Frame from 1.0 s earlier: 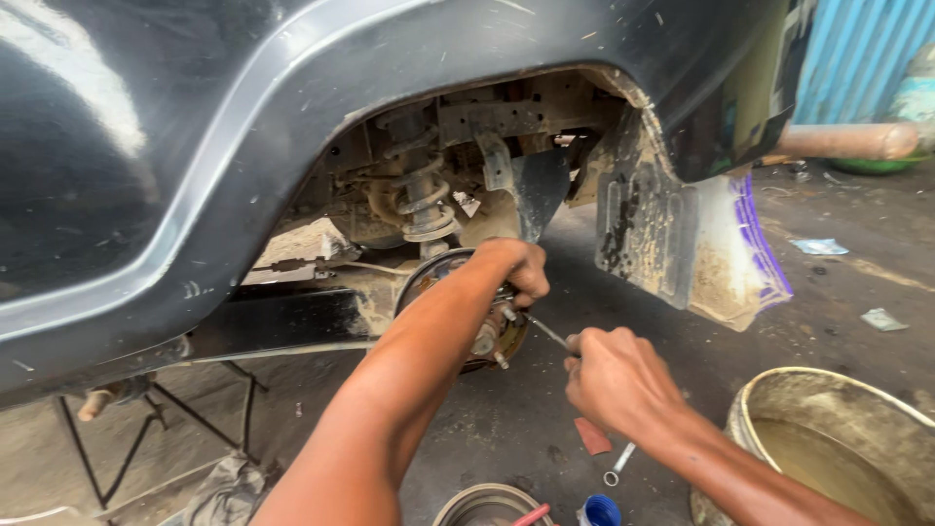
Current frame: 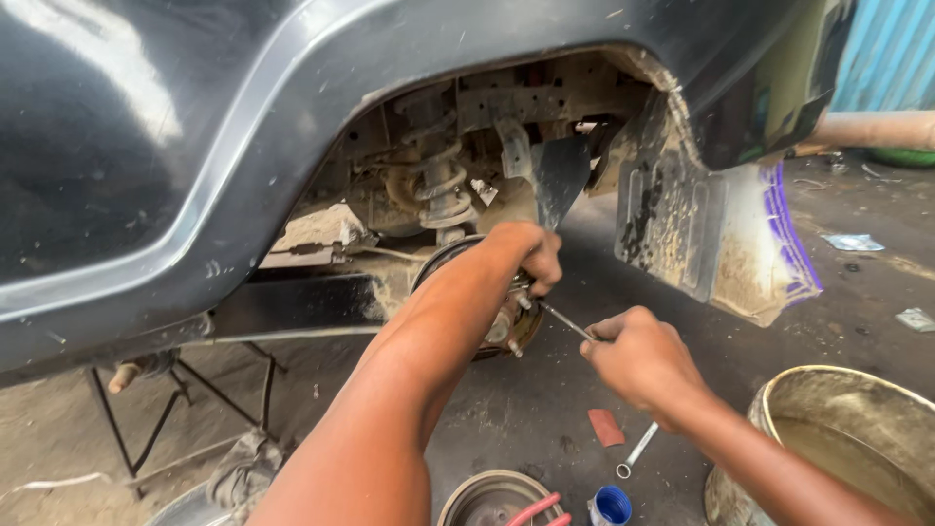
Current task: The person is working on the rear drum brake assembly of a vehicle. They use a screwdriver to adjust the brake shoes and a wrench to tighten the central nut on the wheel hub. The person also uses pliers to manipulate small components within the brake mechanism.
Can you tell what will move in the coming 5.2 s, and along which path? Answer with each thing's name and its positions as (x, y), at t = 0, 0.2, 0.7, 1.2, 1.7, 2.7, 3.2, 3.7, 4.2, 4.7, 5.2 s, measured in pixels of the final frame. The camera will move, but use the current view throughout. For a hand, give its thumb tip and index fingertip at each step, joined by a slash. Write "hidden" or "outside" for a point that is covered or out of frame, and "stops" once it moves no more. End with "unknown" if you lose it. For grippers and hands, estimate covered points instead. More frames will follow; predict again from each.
green-handled screwdriver: (586, 336) (583, 336) (589, 334) (585, 327) (562, 243) (586, 354) (592, 355) (579, 354) (584, 353) (580, 357) (579, 366)
right hand: (588, 346)/(591, 336) (591, 358)/(591, 341) (603, 360)/(598, 342) (606, 355)/(589, 329) (566, 266)/(563, 256) (593, 373)/(593, 355) (597, 364)/(594, 354) (596, 358)/(584, 362) (599, 357)/(585, 362) (594, 361)/(575, 365) (594, 373)/(569, 383)

